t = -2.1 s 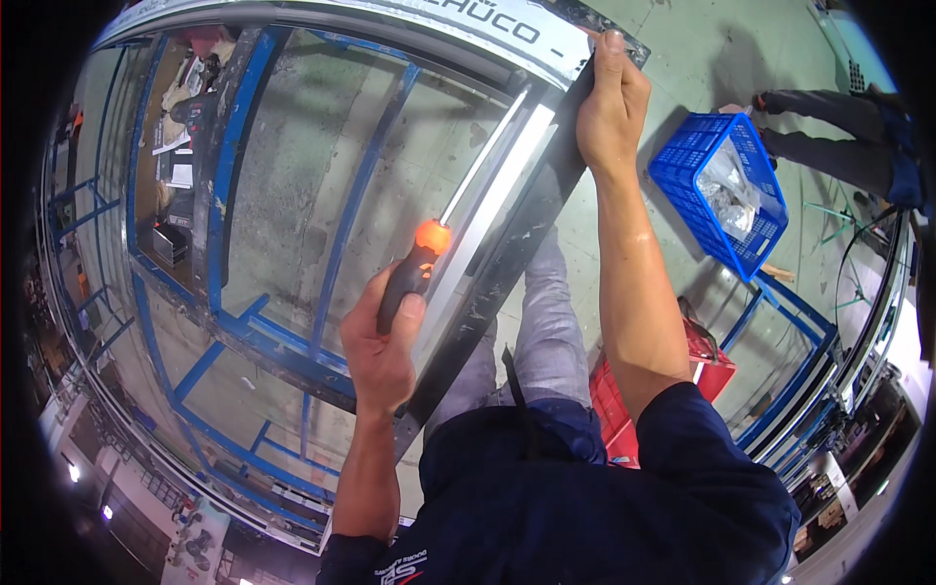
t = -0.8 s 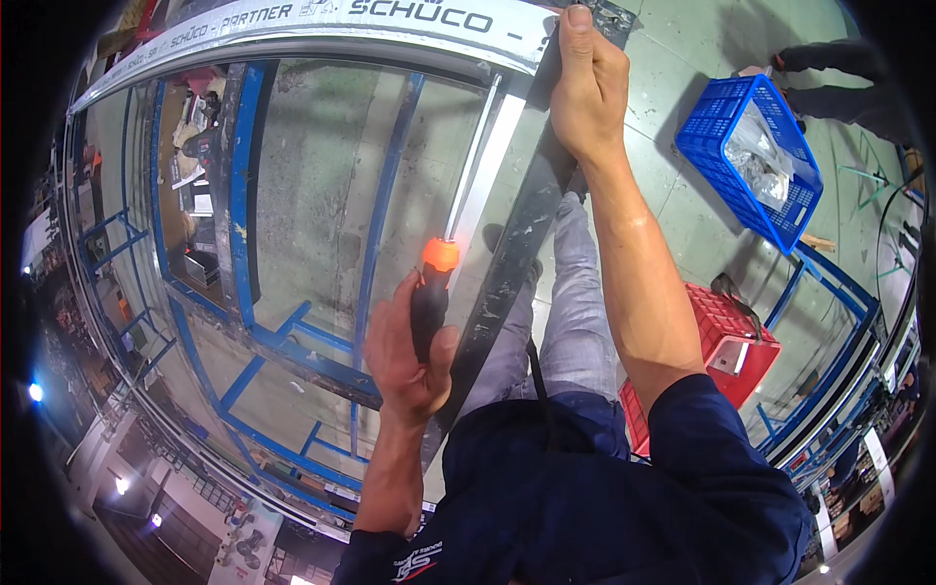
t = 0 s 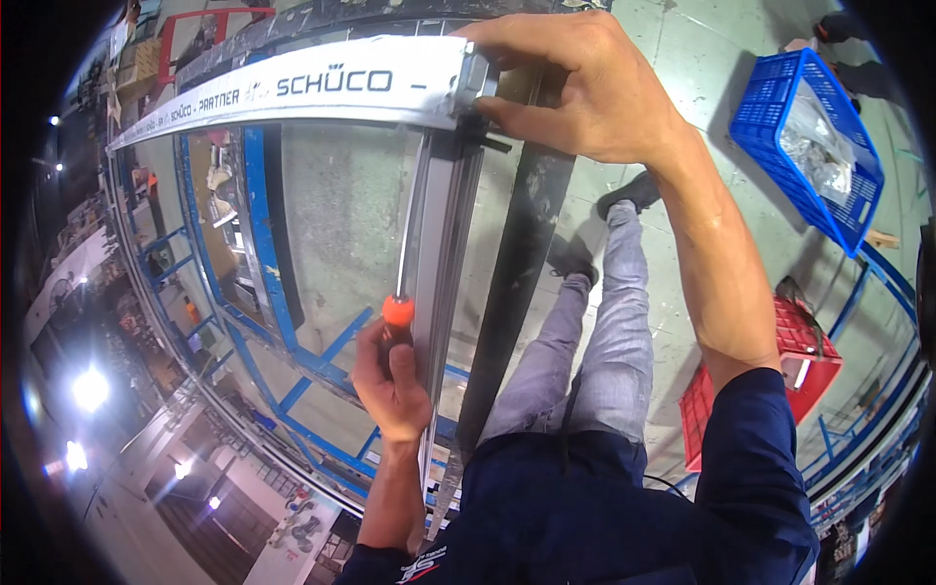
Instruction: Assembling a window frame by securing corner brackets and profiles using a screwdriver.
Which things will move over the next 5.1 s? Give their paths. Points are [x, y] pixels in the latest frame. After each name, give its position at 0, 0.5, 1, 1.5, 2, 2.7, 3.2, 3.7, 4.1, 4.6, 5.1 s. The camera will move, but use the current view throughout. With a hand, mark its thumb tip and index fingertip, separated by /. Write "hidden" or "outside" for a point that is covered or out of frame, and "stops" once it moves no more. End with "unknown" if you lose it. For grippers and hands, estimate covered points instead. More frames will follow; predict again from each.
orange and black screwdriver: [398, 310] [379, 326] [370, 340] [355, 343] [351, 346] [360, 346] [344, 369] [339, 367] [328, 371] [335, 365] [352, 349]
aluminium window frame with white Schüco tape: [388, 83] [417, 60] [393, 69] [476, 208] [515, 197] [537, 185] [526, 212] [528, 229] [502, 214] [526, 192] [481, 208]
left hand: [399, 343]/[394, 319] [388, 353]/[381, 319] [381, 357]/[373, 324] [377, 360]/[360, 326] [366, 361]/[363, 333] [377, 365]/[372, 342] [340, 369]/[361, 348] [337, 371]/[346, 352] [321, 362]/[333, 356] [313, 376]/[333, 345] [366, 354]/[363, 342]
right hand: [514, 98]/[465, 28] [505, 79]/[515, 80] [470, 107]/[489, 111] [470, 111]/[466, 125] [489, 82]/[462, 98] [454, 44]/[454, 39] [482, 110]/[486, 104] [493, 121]/[499, 118] [497, 126]/[504, 125] [538, 74]/[547, 79] [533, 90]/[546, 95]

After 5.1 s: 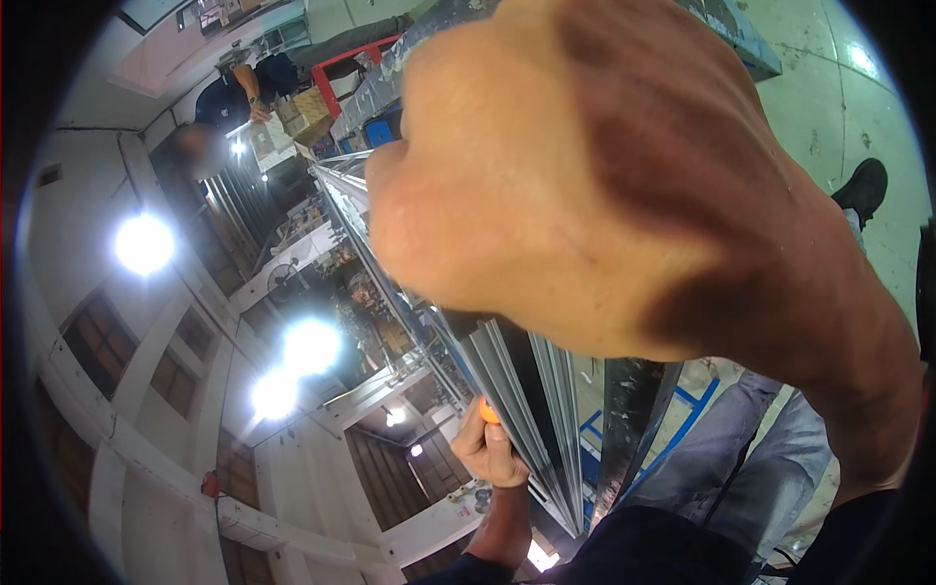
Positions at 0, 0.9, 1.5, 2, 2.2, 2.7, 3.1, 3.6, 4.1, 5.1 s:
orange and black screwdriver: [488, 412] [528, 386] [497, 398] [488, 410] [484, 416] [482, 416] [486, 415] [523, 387] [535, 385] [522, 391]
aluminium window frame with white Schüco tape: [512, 380] [419, 190] [354, 234] [352, 192] [343, 173] [334, 168] [346, 168] [376, 225] [433, 172] [439, 154]
left hand: [493, 424]/[508, 402] [514, 411]/[515, 359] [494, 410]/[502, 377] [463, 407]/[492, 385] [479, 422]/[491, 392] [473, 406]/[493, 393] [488, 428]/[506, 410] [491, 414]/[532, 364] [520, 407]/[552, 373] [488, 388]/[553, 390]
right hand: [612, 148]/[642, 147] [484, 196]/[518, 187] [492, 202]/[497, 183] [463, 207]/[477, 193] [481, 212]/[502, 211] [478, 221]/[507, 205] [486, 217]/[513, 211] [463, 204]/[466, 168] [509, 165]/[487, 118] [497, 173]/[486, 127]

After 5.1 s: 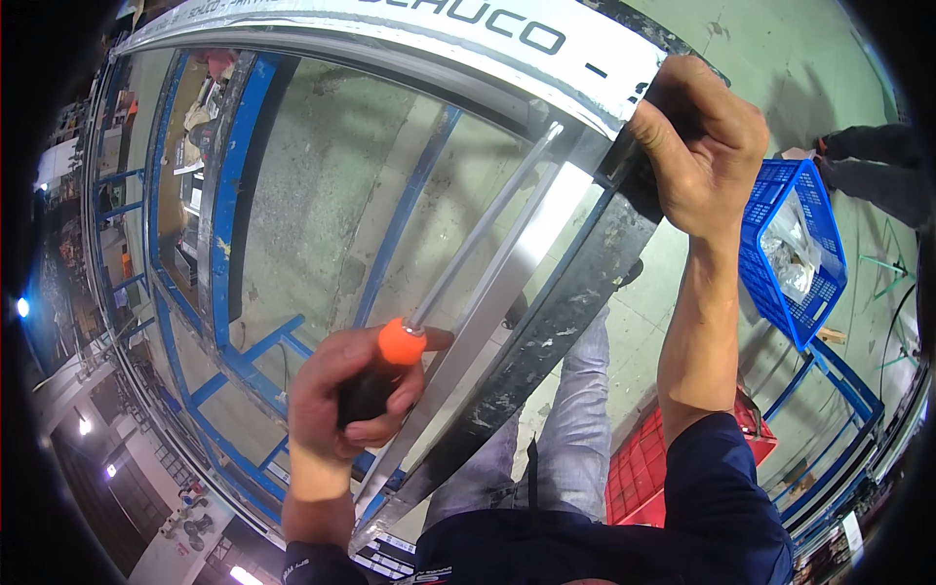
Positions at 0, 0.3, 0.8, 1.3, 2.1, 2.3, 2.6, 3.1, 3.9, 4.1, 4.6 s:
orange and black screwdriver: [401, 341] [410, 335] [412, 334] [412, 341] [411, 331] [411, 336] [406, 336] [389, 333] [373, 339] [376, 344] [376, 348]
aluminium window frame with white Schüco tape: [548, 51] [538, 57] [553, 52] [546, 60] [548, 55] [533, 53] [532, 55] [521, 47] [588, 52] [528, 43] [525, 27]
left hand: [353, 336]/[433, 341] [393, 350]/[424, 320] [370, 318]/[436, 332] [400, 340]/[433, 354] [438, 356]/[416, 302] [437, 345]/[414, 312] [415, 330]/[420, 335] [408, 341]/[401, 308] [396, 352]/[381, 322] [397, 353]/[384, 321] [393, 345]/[395, 332]
right hand: [610, 103]/[634, 83] [601, 109]/[630, 81] [606, 110]/[636, 86] [604, 108]/[639, 81] [603, 106]/[637, 81] [603, 103]/[633, 80] [600, 107]/[632, 77] [608, 95]/[640, 81] [650, 92]/[651, 108] [592, 96]/[627, 107] [603, 100]/[627, 77]

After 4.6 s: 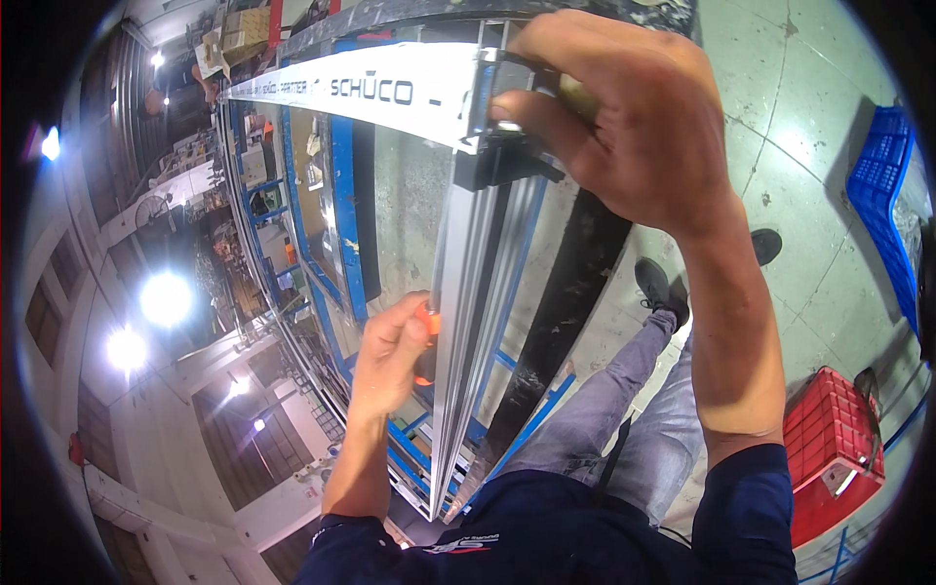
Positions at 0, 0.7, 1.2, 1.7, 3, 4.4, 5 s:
orange and black screwdriver: [426, 317] [444, 308] [464, 300] [474, 303] [469, 309] [472, 312] [448, 303]
aluminium window frame with white Schüco tape: [411, 94] [447, 95] [458, 86] [489, 77] [568, 28] [605, 18] [619, 15]
left hand: [427, 315]/[452, 307] [446, 320]/[466, 309] [464, 313]/[484, 295] [466, 327]/[485, 309] [458, 337]/[485, 313] [453, 320]/[489, 335] [442, 322]/[453, 311]
right hand: [522, 103]/[540, 69] [548, 142]/[568, 79] [500, 69]/[519, 112] [495, 70]/[544, 112] outside/[613, 70] [602, 14]/[616, 66] [619, 3]/[617, 52]

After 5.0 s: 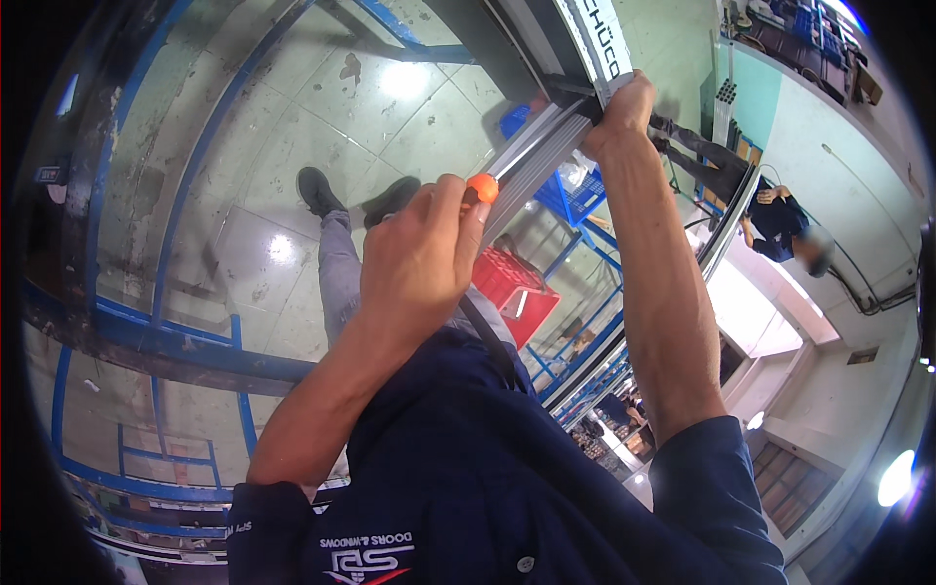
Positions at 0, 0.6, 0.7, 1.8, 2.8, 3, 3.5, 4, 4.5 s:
orange and black screwdriver: [481, 189] [481, 195] [488, 196] [471, 188] [456, 178] [456, 179] [463, 180] stops
aluminium window frame with white Schüco tape: [610, 66] [602, 68] [605, 68] [579, 64] [587, 58] [588, 55] [585, 55] stops
left hand: [482, 208]/[461, 199] [493, 203]/[477, 209] [489, 199]/[481, 214] [483, 208]/[461, 194] [467, 195]/[445, 171] [466, 195]/[441, 169] [467, 195]/[449, 172] [467, 191]/[459, 188] [464, 188]/[466, 197]

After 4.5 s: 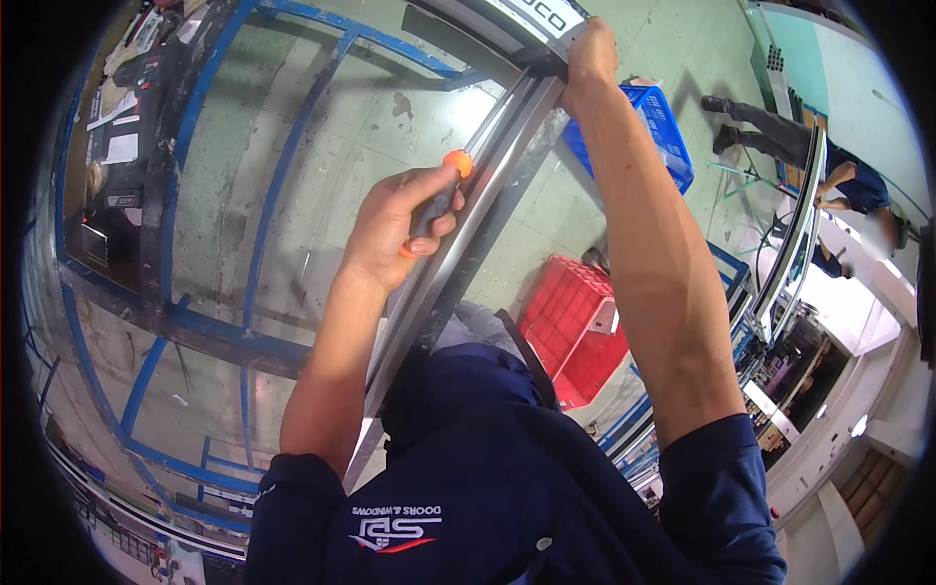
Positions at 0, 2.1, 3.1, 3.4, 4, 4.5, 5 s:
aluminium window frame with white Schüco tape: [553, 25] [537, 24] [542, 20] [543, 22] [540, 16] stops
left hand: [449, 168]/[465, 180] [423, 163]/[447, 172] [444, 176]/[447, 179] [445, 174]/[446, 177] [454, 183]/[444, 179] [451, 185]/[444, 182] [446, 185]/[449, 175]
right hand: [587, 20]/[559, 24] [590, 17]/[560, 25] [590, 14]/[561, 21] [577, 14]/[536, 19] stops

